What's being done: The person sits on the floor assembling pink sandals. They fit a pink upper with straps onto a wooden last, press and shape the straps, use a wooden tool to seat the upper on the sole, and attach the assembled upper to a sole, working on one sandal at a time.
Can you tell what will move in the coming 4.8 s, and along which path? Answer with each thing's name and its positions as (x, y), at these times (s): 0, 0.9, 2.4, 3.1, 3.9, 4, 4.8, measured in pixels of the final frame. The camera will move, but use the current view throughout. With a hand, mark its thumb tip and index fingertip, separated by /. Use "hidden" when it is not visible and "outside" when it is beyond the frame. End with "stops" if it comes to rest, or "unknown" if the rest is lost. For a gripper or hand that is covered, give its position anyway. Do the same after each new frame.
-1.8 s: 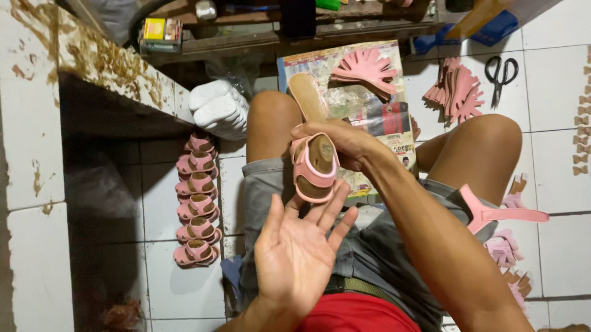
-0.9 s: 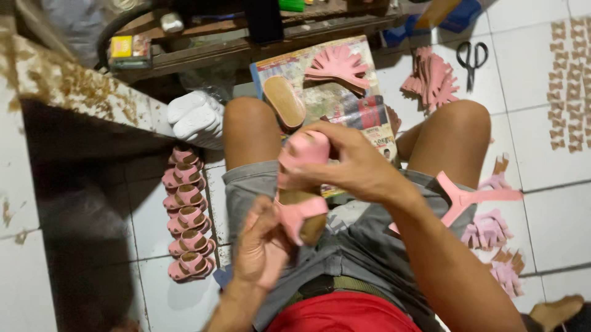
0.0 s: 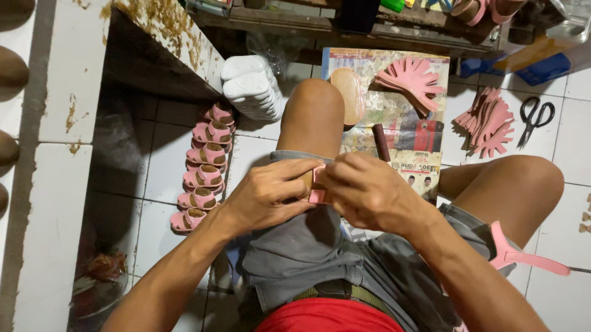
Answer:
pink sandal on a wooden last: (316, 184) (354, 150) (330, 121) (307, 138) (318, 146) (326, 149) (313, 134)
dark red-brown rod tool: (381, 146) (381, 146) (381, 146) (381, 146) (379, 133) (379, 132) (325, 153)
left hand: (313, 203)/(301, 191) (351, 199)/(312, 151) (318, 89)/(344, 91) (312, 126)/(315, 117) (319, 138)/(326, 131) (329, 147)/(333, 133) (327, 139)/(319, 95)
right hand: (336, 199)/(327, 190) (359, 172)/(362, 135) (377, 107)/(362, 77) (320, 133)/(317, 104) (346, 125)/(364, 103) (359, 136)/(380, 117) (343, 160)/(337, 133)

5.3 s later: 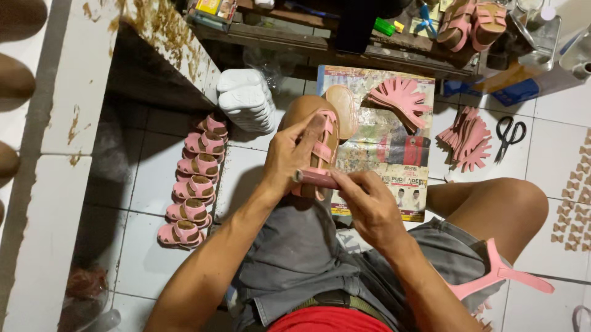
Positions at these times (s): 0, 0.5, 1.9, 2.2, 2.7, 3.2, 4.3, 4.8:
pink sandal on a wooden last: (316, 152) (324, 156) (321, 162) (321, 163) (314, 162) (311, 167) (315, 174) (311, 172)
dark red-brown rod tool: (331, 182) (359, 182) (342, 164) (357, 167) (326, 160) (370, 160) (346, 175) (350, 173)
left hand: (318, 122)/(326, 116) (330, 130)/(326, 115) (329, 132)/(329, 116) (330, 133)/(333, 121) (307, 124)/(323, 147) (323, 181)/(322, 127) (324, 186)/(340, 142) (317, 184)/(333, 143)
right hand: (348, 194)/(340, 175) (358, 191)/(353, 168) (348, 177)/(348, 154) (365, 179)/(366, 155) (334, 172)/(335, 152) (370, 171)/(372, 149) (350, 181)/(353, 161) (348, 178)/(349, 156)

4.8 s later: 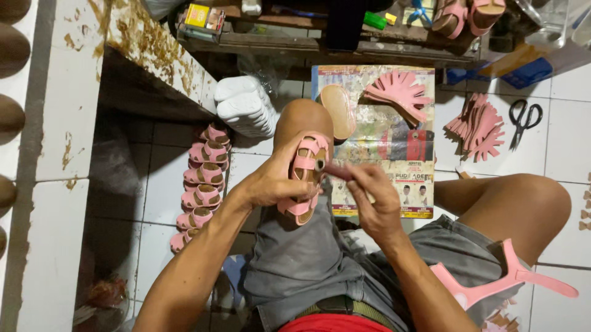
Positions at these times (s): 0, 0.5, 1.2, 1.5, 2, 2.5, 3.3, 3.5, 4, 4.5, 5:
pink sandal on a wooden last: (306, 177) (304, 158) (322, 140) (320, 139) (309, 140) (301, 151) (317, 168) (323, 169) (322, 158) (321, 163) (358, 205)
dark red-brown rod tool: (347, 175) (379, 162) (344, 155) (331, 151) (349, 153) (357, 153) (375, 170) (345, 167) (359, 179) (360, 168) (364, 158)
left hand: (312, 189)/(326, 146) (317, 182)/(317, 118) (326, 175)/(335, 120) (327, 173)/(334, 114) (314, 171)/(320, 111) (320, 179)/(318, 122) (324, 185)/(334, 139) (328, 191)/(338, 141) (329, 182)/(334, 130) (332, 186)/(332, 134) (393, 270)/(404, 211)
right hand: (346, 180)/(343, 158) (376, 173)/(376, 153) (354, 167)/(354, 145) (350, 166)/(353, 145) (351, 160)/(350, 138) (356, 157)/(356, 136) (368, 172)/(367, 151) (355, 185)/(358, 165) (360, 180)/(366, 161) (357, 177)/(364, 156) (336, 189)/(338, 172)

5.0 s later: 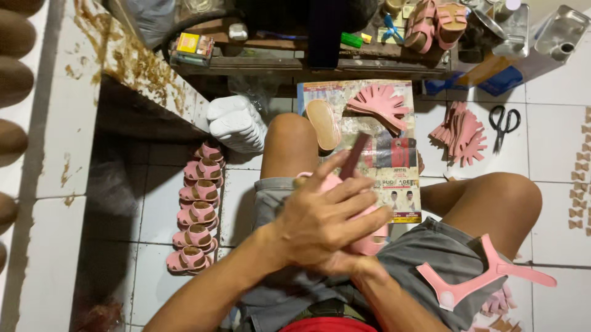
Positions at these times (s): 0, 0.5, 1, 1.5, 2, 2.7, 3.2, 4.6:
pink sandal on a wooden last: (344, 210) (303, 182) (309, 182) (305, 186) (296, 173) (287, 165) (287, 168) (292, 175)
dark red-brown rod tool: (349, 166) (349, 200) (329, 217) (357, 204) (372, 199) (324, 196) (339, 194) (314, 159)
left hand: (376, 268)/(380, 210) (300, 160)/(307, 162) (303, 158)/(311, 164) (302, 161)/(308, 163) (287, 160)/(299, 151) (281, 142)/(272, 128) (281, 142)/(278, 130) (284, 151)/(284, 136)
right hand: (325, 198)/(325, 181) (351, 209)/(351, 189) (349, 222)/(348, 205) (360, 210)/(355, 192) (373, 209)/(374, 188) (332, 198)/(324, 180) (338, 199)/(331, 179) (325, 168)/(317, 148)

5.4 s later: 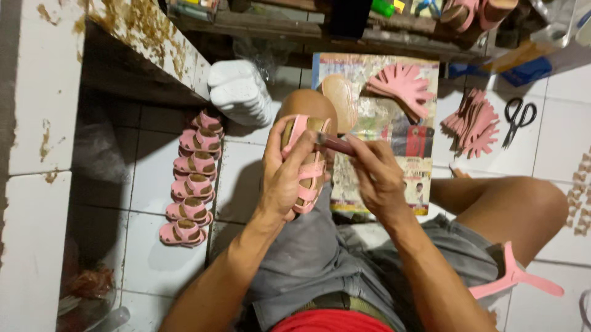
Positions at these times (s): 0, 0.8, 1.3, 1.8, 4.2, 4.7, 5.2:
pink sandal on a wooden last: (306, 163) (304, 159) (375, 177) (370, 197) (202, 152) (197, 127) (196, 122)
dark red-brown rod tool: (347, 148) (342, 160) (442, 212) (390, 275) (368, 146) stops
left hand: (307, 134)/(302, 119) (301, 130)/(298, 115) (298, 142)/(349, 129) (332, 138)/(407, 170) (180, 135)/(185, 139) (169, 102)/(168, 114) (205, 85)/(199, 80)
right hand: (354, 155)/(351, 133) (346, 164)/(345, 144) (380, 226)/(386, 199) (371, 230)/(400, 216) unknown

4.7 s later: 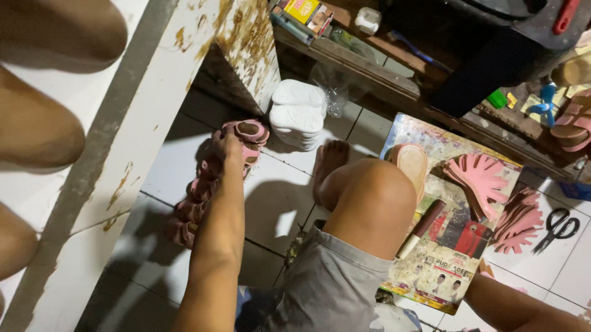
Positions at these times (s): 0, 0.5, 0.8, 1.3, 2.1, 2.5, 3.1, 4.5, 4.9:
pink Y-shaped ankle strap: hidden hidden (429, 283) (449, 244) (439, 245) stops
pink and tan sole: (410, 172) (410, 172) (410, 172) (413, 174) outside outside (376, 268) (459, 320) outside
bare wooden shoe last: hidden hidden hidden hidden outside outside (412, 331) outside outside
left hand: (226, 104)/(218, 113) (283, 115)/(276, 104) (448, 155)/(434, 126) (429, 176)/(416, 140) outside outside (369, 275)/(370, 248) outside/(500, 307) outside

